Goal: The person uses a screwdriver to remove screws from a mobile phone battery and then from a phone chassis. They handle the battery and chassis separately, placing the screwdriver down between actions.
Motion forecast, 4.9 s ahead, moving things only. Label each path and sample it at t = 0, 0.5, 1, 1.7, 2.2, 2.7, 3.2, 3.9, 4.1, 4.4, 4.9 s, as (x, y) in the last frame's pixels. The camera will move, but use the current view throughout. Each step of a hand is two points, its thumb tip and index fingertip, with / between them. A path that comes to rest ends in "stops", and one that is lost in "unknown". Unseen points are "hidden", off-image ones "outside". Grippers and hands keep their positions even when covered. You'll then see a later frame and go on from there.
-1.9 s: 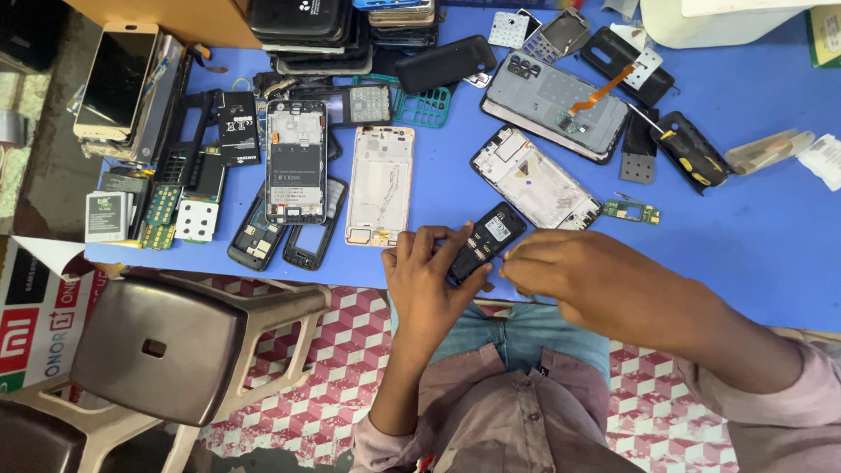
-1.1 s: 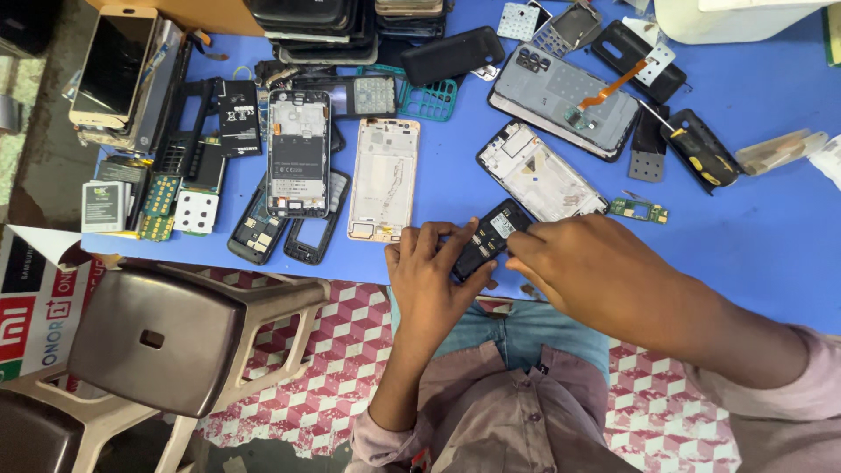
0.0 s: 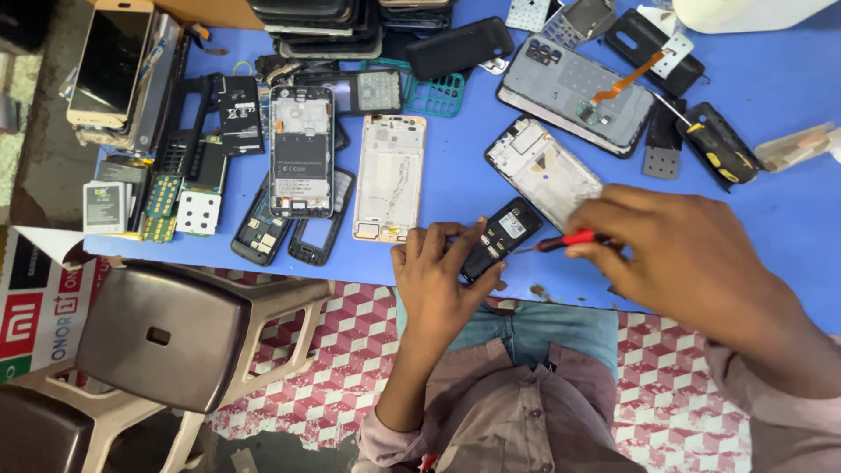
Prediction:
small black keypad phone: (499, 238) (503, 240) (507, 243) (508, 242) (507, 242) (505, 245) (504, 245) (510, 246) (511, 252) (494, 248) (451, 222)
red and black screwdriver: (568, 240) (599, 232) (590, 231) (574, 258) (559, 260) (553, 249) (548, 262) (626, 218) (628, 222) (650, 217) (726, 237)
white phone chassis with black rim: (547, 172) (547, 172) (547, 172) (547, 172) (547, 172) (547, 172) (547, 172) (547, 172) (547, 172) (547, 172) (560, 198)
left hand: (503, 268)/(483, 219) (503, 267)/(487, 227) (506, 271)/(492, 230) (508, 272)/(493, 229) (509, 272)/(493, 230) (507, 271)/(492, 230) (505, 273)/(490, 229) (553, 262)/(483, 199) (537, 289)/(514, 205) (537, 268)/(463, 203) (545, 237)/(544, 220)
right hand: (569, 254)/(580, 237) (613, 230)/(610, 220) (596, 226)/(596, 220) (563, 262)/(574, 248) (540, 265)/(546, 253) (531, 255)/(532, 250) (540, 270)/(532, 259) (597, 222)/(609, 207) (597, 229)/(613, 208) (619, 217)/(632, 203) (693, 210)/(702, 207)

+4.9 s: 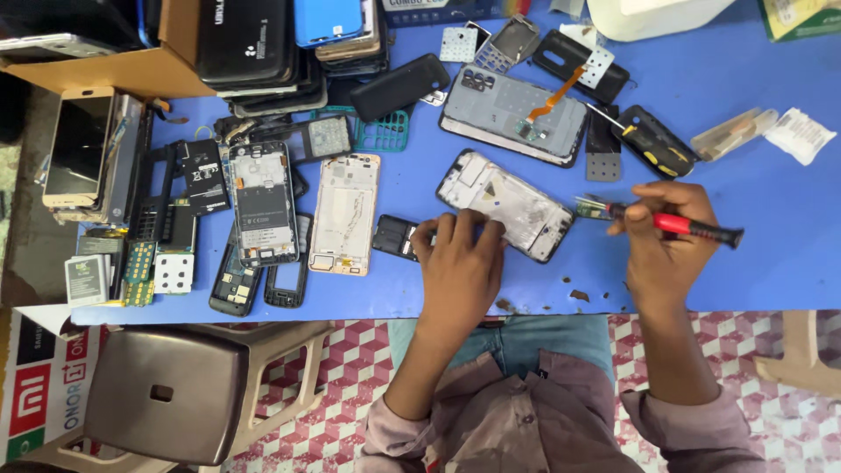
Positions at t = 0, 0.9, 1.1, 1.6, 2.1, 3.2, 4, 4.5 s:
small black keypad phone: (410, 240) (450, 253) (455, 267) (470, 255) (461, 262) stops
red and black screwdriver: (668, 223) (562, 263) (566, 266) (556, 270) (548, 248) (521, 269) (492, 251) (479, 267)
left hand: (500, 243)/(498, 227) (483, 284)/(431, 220) (475, 309)/(453, 229) (506, 292)/(448, 219) (487, 300)/(435, 217) (456, 297)/(455, 232) stops
right hand: (633, 201)/(643, 197) (522, 261)/(528, 246) (525, 267)/(533, 262) (515, 271)/(525, 265) (509, 254)/(518, 245) (481, 280)/(489, 274) (464, 269)/(476, 248) (454, 278)/(479, 263)

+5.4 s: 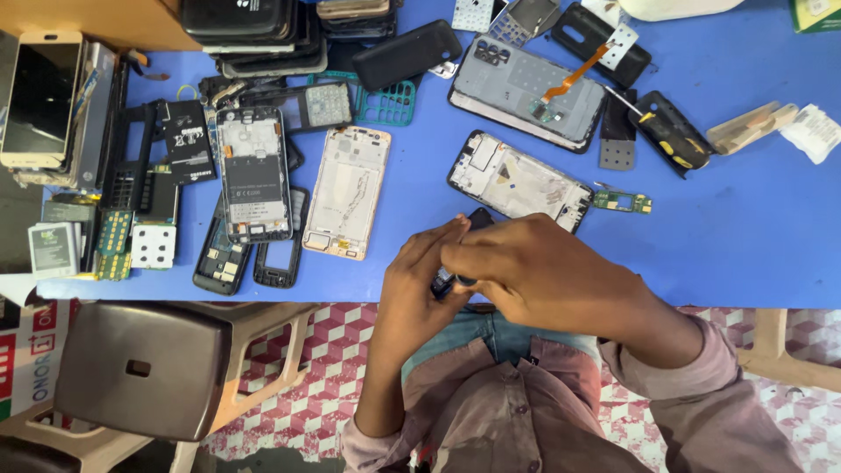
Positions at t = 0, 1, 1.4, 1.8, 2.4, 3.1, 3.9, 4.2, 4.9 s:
red and black screwdriver: (465, 277) (610, 172) stops
yellow and black screwdriver: (658, 129) (669, 125) (668, 156) (597, 234) (550, 241) (537, 247) (482, 266) (483, 285) (466, 280)
right hand: (478, 290)/(466, 270) (657, 153)/(683, 121) (641, 164)/(656, 141) (596, 246)/(589, 217) (538, 255)/(550, 229) (526, 261)/(544, 229) (474, 280)/(490, 251) (490, 284)/(470, 263) (490, 292)/(446, 272)

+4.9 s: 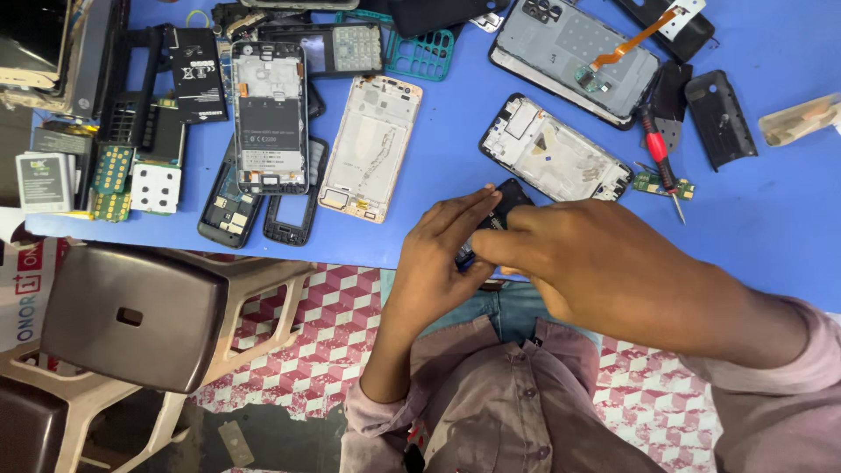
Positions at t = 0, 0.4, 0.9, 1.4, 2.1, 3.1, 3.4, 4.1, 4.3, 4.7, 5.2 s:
small black keypad phone: (489, 223) (479, 228) (477, 233) (477, 232) (469, 243) (478, 233) (483, 228) (483, 231) (481, 231) (469, 237) (487, 217)
yellow and black screwdriver: (513, 257) (503, 254) hidden hidden hidden hidden hidden hidden hidden hidden (733, 157)
right hand: (530, 273)/(485, 247) (513, 264)/(490, 232) (490, 278)/(501, 237) (531, 274)/(513, 248) (485, 268)/(476, 230) (497, 276)/(511, 232) (530, 295)/(475, 246) (514, 261)/(515, 198) (541, 281)/(495, 229) (522, 282)/(476, 262) (780, 148)/(739, 167)

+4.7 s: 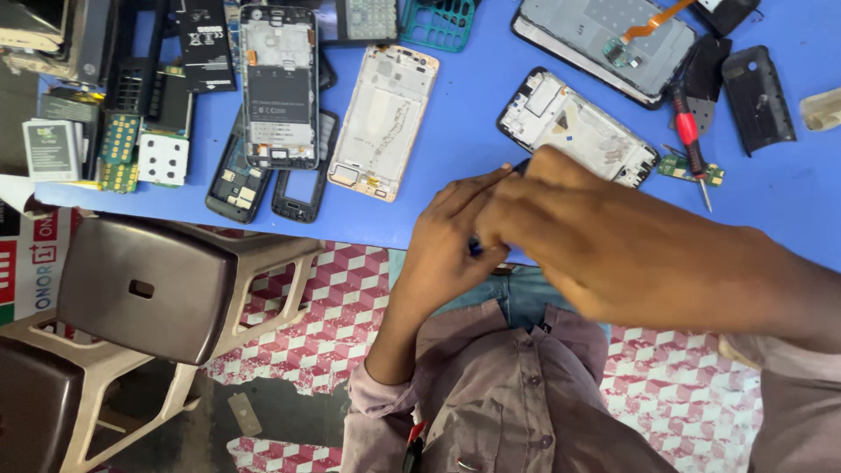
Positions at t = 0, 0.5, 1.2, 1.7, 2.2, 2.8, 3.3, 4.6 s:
small black keypad phone: (489, 217) (510, 196) (517, 206) (514, 206) (508, 207) (512, 207) (498, 217) (515, 208)
yellow and black screwdriver: hidden (790, 141) (621, 231) (612, 241) (536, 240) (549, 241) (524, 214) (701, 118)
left hand: (501, 249)/(505, 179) (505, 232)/(503, 169) (508, 243)/(517, 177) (506, 242)/(513, 179) (503, 243)/(511, 178) (504, 239)/(513, 176) (505, 241)/(513, 176) (520, 233)/(513, 203)
right hand: (549, 267)/(501, 244) outside/(795, 153) (574, 237)/(578, 215) (566, 245)/(567, 222) (501, 246)/(535, 231) (515, 253)/(539, 238) (504, 239)/(507, 194) (675, 178)/(698, 154)

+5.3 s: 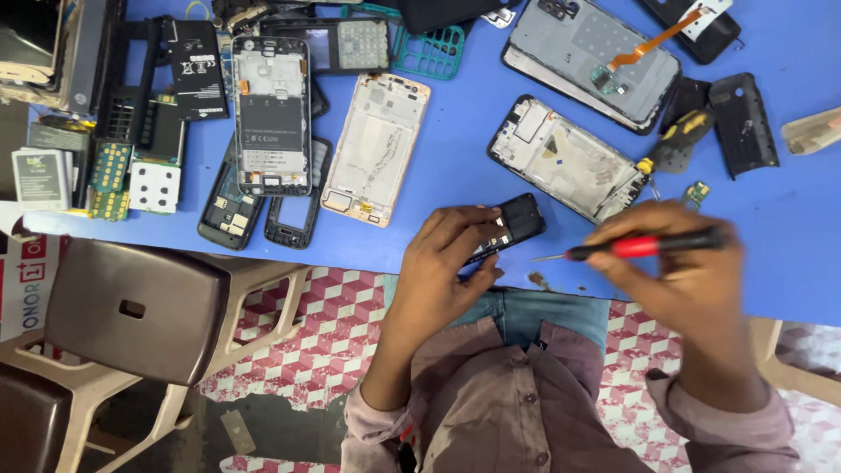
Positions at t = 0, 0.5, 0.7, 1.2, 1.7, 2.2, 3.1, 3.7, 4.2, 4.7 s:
small black keypad phone: (503, 229) (502, 229) (500, 229) (500, 229) (497, 232) (492, 237) (484, 247) (498, 231) (479, 249) (496, 229)
red and black screwdriver: (637, 246) (569, 250) (561, 249) (534, 249) (528, 250) (526, 251) (527, 237) (543, 248) (531, 269) (540, 249)
right hand: (597, 260)/(610, 238) (534, 255)/(551, 238) (526, 256)/(542, 236) (504, 252)/(526, 252) (496, 258)/(518, 252) (530, 261)/(518, 252) (489, 240)/(512, 230) (498, 264)/(521, 243) (564, 276)/(514, 262) (498, 263)/(519, 248)

